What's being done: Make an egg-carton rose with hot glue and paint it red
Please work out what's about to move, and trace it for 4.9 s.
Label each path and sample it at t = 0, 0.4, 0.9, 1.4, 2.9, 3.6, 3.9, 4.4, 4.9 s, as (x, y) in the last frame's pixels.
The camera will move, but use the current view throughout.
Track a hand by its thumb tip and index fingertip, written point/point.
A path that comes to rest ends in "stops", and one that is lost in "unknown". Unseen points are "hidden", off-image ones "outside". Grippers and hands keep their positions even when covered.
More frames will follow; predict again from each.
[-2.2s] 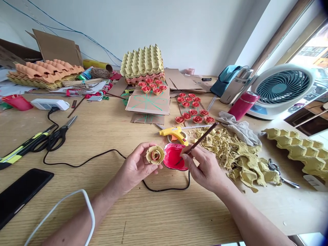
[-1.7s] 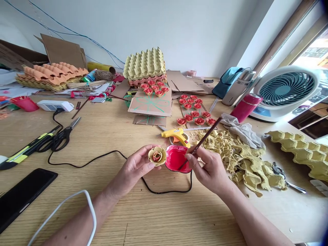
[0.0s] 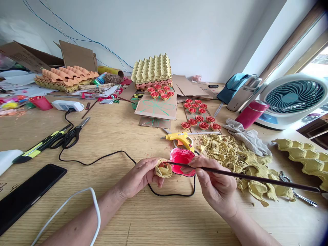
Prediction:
yellow egg-carton rose with red center: (163, 168) (164, 163) (164, 164) (164, 163) (163, 160) (161, 157) (163, 157) (163, 160) (166, 165)
long dark paintbrush: (236, 175) (237, 177) (236, 176) (235, 176) (247, 165) (208, 151) (203, 151) (226, 148) (239, 197)
left hand: (160, 160)/(169, 170) (159, 160)/(170, 158) (161, 162)/(170, 157) (161, 164)/(169, 154) (165, 168)/(165, 154) (162, 165)/(165, 150) (163, 165)/(166, 149) (161, 167)/(166, 154) (165, 171)/(172, 157)
right hand: (195, 171)/(189, 168) (195, 170)/(190, 168) (195, 171)/(189, 168) (194, 171)/(189, 168) (209, 162)/(203, 161) (192, 161)/(191, 167) (190, 162)/(190, 167) (201, 160)/(199, 167) (196, 179)/(185, 177)

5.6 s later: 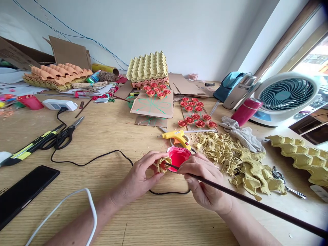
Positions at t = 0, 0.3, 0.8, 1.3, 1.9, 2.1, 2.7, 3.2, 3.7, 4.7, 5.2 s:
yellow egg-carton rose with red center: (163, 164) (162, 164) (162, 161) (161, 161) (157, 157) (158, 156) (159, 160) (162, 163) (160, 160) (161, 162) (159, 165)
long dark paintbrush: (238, 196) (238, 197) (211, 200) (209, 200) (204, 153) (200, 153) (234, 181) (233, 190) (234, 187) (233, 178) (230, 199)
left hand: (163, 171)/(170, 157) (161, 170)/(169, 156) (162, 168)/(167, 154) (162, 168)/(164, 153) (160, 165)/(160, 148) (160, 164)/(159, 147) (160, 167)/(162, 152) (162, 170)/(164, 154) (163, 169)/(163, 152) (162, 166)/(167, 156) (157, 163)/(168, 159)
right hand: (189, 176)/(180, 176) (189, 177)/(179, 177) (187, 184)/(179, 185) (190, 186)/(180, 186) (186, 162)/(185, 167) (185, 162)/(185, 168) (195, 171)/(188, 171) (189, 174)/(181, 173) (193, 172)/(185, 171) (191, 172)/(184, 171) (189, 182)/(179, 182)

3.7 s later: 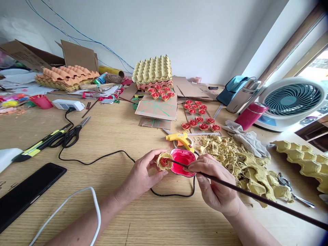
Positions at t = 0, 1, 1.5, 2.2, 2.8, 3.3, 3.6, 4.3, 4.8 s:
long dark paintbrush: (240, 191) (239, 182) (236, 203) (242, 189) (232, 195) (238, 171) (214, 157) (204, 150) (236, 179)
left hand: (167, 170)/(167, 154) (167, 168)/(171, 158) (162, 164)/(172, 161) (167, 167)/(167, 152) (165, 171)/(168, 155) (164, 169)/(166, 156) (163, 169)/(164, 154) (164, 165)/(163, 149) (168, 169)/(167, 153)
right hand: (197, 174)/(190, 173) (196, 174)/(189, 173) (194, 184)/(184, 184) (198, 175)/(192, 174) (191, 176)/(183, 176) (196, 168)/(192, 169) (192, 165)/(191, 167) (192, 161)/(194, 168) (195, 171)/(190, 168)

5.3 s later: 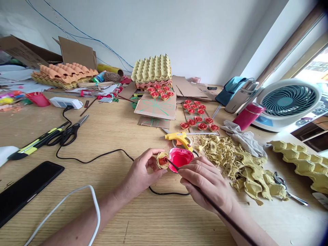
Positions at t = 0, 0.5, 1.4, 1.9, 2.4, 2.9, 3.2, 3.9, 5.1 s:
long dark paintbrush: (209, 200) (203, 201) (210, 155) (203, 156) (206, 157) (238, 171) (234, 174) (232, 189) (217, 196)
right hand: (184, 178)/(179, 176) (182, 180)/(178, 180) (192, 160)/(188, 165) (188, 162)/(186, 169) (189, 163)/(186, 170) (203, 166)/(194, 164) (198, 168)/(189, 166) (194, 172)/(185, 170) (190, 178)/(181, 173)

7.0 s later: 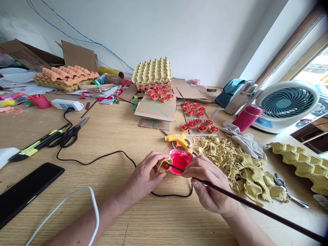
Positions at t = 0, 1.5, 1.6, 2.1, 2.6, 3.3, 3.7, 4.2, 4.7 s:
yellow egg-carton rose with red center: (165, 165) (157, 155) (159, 156) (159, 156) (161, 160) (162, 161) stops
long dark paintbrush: (240, 200) (205, 155) (204, 155) (204, 160) (233, 172) (235, 187) (227, 180) (233, 175) (240, 184)
left hand: (162, 171)/(170, 159) (161, 163)/(160, 148) (162, 164)/(160, 148) (162, 164)/(161, 148) (161, 166)/(166, 153) (161, 168)/(167, 154) (162, 172)/(171, 158) stops
right hand: (194, 180)/(183, 179) (189, 162)/(188, 168) (188, 163)/(187, 168) (186, 167)/(186, 175) (202, 167)/(193, 166) (198, 176)/(188, 177) (194, 174)/(184, 173) (200, 172)/(190, 172) (201, 177)/(190, 176)

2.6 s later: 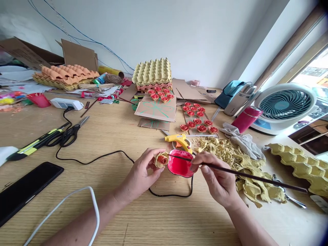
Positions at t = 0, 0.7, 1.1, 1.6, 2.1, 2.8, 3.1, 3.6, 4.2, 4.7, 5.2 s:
yellow egg-carton rose with red center: (161, 160) (162, 161) (165, 165) (165, 165) (164, 163) (164, 162) (163, 162) (161, 160) (161, 161) (161, 163) (164, 167)
long dark paintbrush: (233, 172) (235, 187) (227, 180) (233, 175) (240, 185) (237, 193) (233, 192) (227, 164) (206, 160) (233, 162) (229, 170)
left hand: (161, 166)/(166, 153) (161, 168)/(167, 154) (163, 172)/(171, 159) (164, 172)/(171, 159) (163, 171)/(169, 158) (167, 170)/(167, 156) (169, 171)/(167, 156) (163, 168)/(163, 154) (162, 168)/(165, 153) (161, 169)/(165, 156) (164, 172)/(170, 159)
right hand: (202, 167)/(193, 166) (199, 176)/(189, 177) (194, 174)/(185, 173) (200, 172)/(191, 172) (201, 177)/(190, 176) (200, 181)/(188, 180) (200, 181)/(187, 179) (198, 165)/(195, 173) (188, 164)/(188, 172) (199, 163)/(194, 161) (191, 168)/(188, 168)

